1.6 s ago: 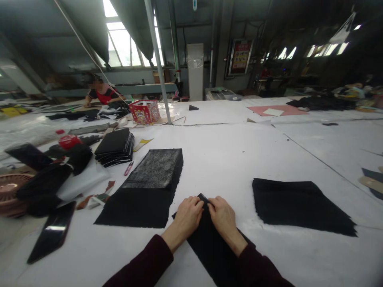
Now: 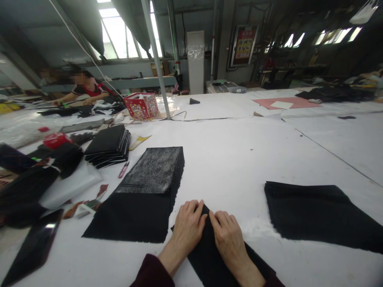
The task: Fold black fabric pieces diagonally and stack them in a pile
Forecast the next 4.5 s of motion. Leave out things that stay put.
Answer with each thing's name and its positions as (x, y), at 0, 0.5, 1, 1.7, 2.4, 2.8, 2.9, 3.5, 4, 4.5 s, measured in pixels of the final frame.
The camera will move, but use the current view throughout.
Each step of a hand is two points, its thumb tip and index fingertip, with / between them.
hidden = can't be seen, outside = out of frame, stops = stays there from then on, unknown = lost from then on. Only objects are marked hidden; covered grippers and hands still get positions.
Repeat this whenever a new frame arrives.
black fabric piece: (209, 257) (214, 262) (219, 271) (224, 276) (228, 279) (230, 279) stops
left hand: (202, 215)/(205, 201) (202, 218)/(210, 208) (201, 223)/(213, 211) (207, 231)/(222, 220) (217, 242)/(233, 233) (221, 248)/(238, 238) (221, 248)/(242, 240) (229, 255)/(252, 249) (238, 265)/(266, 262) (240, 267)/(270, 265)
right hand: (216, 222)/(209, 213) (215, 220)/(209, 212) (224, 229)/(216, 220) (234, 240)/(225, 231) (246, 254)/(237, 245) (255, 263)/(245, 255) (258, 265)/(247, 257) (265, 274)/(255, 263) (277, 286)/(265, 273) outside

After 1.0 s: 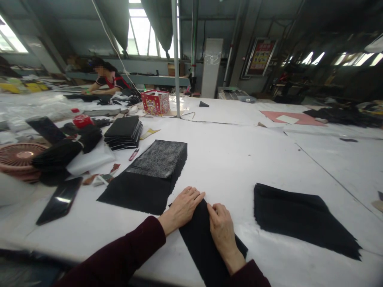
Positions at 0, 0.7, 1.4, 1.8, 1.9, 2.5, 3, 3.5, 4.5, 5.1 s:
black fabric piece: (203, 241) (208, 246) (211, 250) (213, 250) (213, 251) (215, 250) (216, 252) (216, 250) (230, 246) (301, 217)
left hand: (195, 204)/(206, 197) (199, 211)/(212, 205) (205, 220)/(220, 215) (208, 225)/(223, 220) (208, 225)/(226, 222) (214, 231)/(233, 229) (219, 239)/(242, 240) (221, 241)/(245, 242) (220, 220)/(219, 222) (281, 196)/(279, 195)
right hand: (212, 211)/(207, 205) (220, 221)/(213, 214) (227, 232)/(221, 225) (233, 240)/(227, 233) (235, 241)/(228, 235) (240, 249)/(233, 240) (247, 259)/(240, 248) (261, 275)/(250, 264) (245, 256)/(242, 231) (319, 205)/(314, 193)

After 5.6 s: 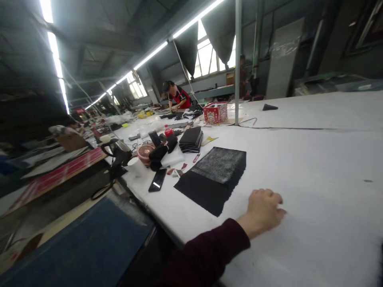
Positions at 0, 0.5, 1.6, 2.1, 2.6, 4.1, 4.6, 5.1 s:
black fabric piece: (200, 191) (195, 189) (204, 191) (201, 195) (198, 200) (268, 260) (268, 255) (266, 254)
left hand: (289, 214)/(282, 206) (221, 192)/(221, 195) (207, 178)/(208, 179) unknown

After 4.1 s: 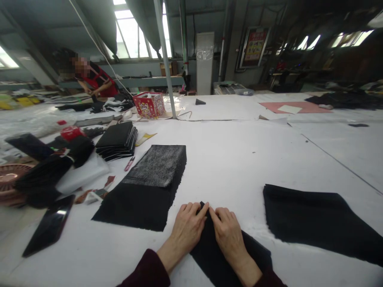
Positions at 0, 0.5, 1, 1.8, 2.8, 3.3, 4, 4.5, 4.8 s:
black fabric piece: (212, 254) (212, 249) (210, 248) (215, 253) (227, 263) (227, 263) (231, 265) (235, 267) (235, 267)
left hand: (203, 217)/(210, 205) (203, 216)/(209, 204) (204, 215)/(205, 202) (201, 216)/(211, 206) (207, 225)/(224, 215) (213, 229)/(231, 220) (224, 235)/(242, 228) (231, 242)/(251, 236) (235, 246)/(253, 239)
right hand: (216, 218)/(209, 207) (216, 218)/(209, 208) (216, 218)/(209, 209) (220, 216)/(212, 211) (237, 231)/(229, 225) (246, 237)/(236, 233) (255, 247)/(244, 241) (265, 254)/(254, 248) (269, 258)/(258, 252)

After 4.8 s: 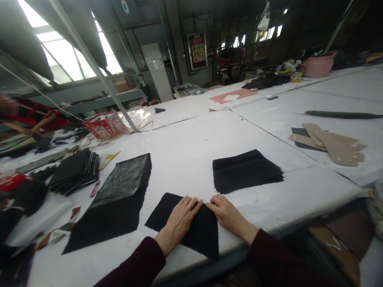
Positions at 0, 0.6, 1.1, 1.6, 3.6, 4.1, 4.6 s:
black fabric piece: (191, 225) (190, 225) (194, 225) (185, 223) hidden (226, 165) (226, 165)
left hand: (191, 212)/(203, 201) (194, 214)/(209, 203) (189, 214)/(199, 200) (171, 197)/(171, 194) unknown
right hand: (212, 208)/(206, 208) (225, 212)/(217, 211) (214, 215)/(205, 208) (202, 206)/(198, 201) unknown

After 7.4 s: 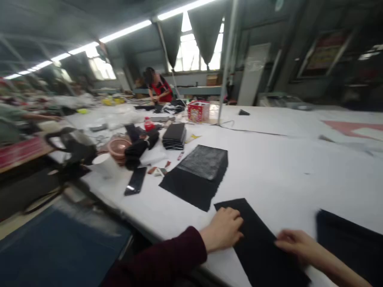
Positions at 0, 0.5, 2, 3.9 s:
black fabric piece: (259, 246) (252, 253) (241, 244) hidden
left hand: (248, 240)/(246, 228) (247, 218)/(248, 215) (243, 210)/(251, 205) unknown
right hand: (266, 225)/(270, 227) (255, 213)/(254, 210) (256, 216)/(250, 208) unknown

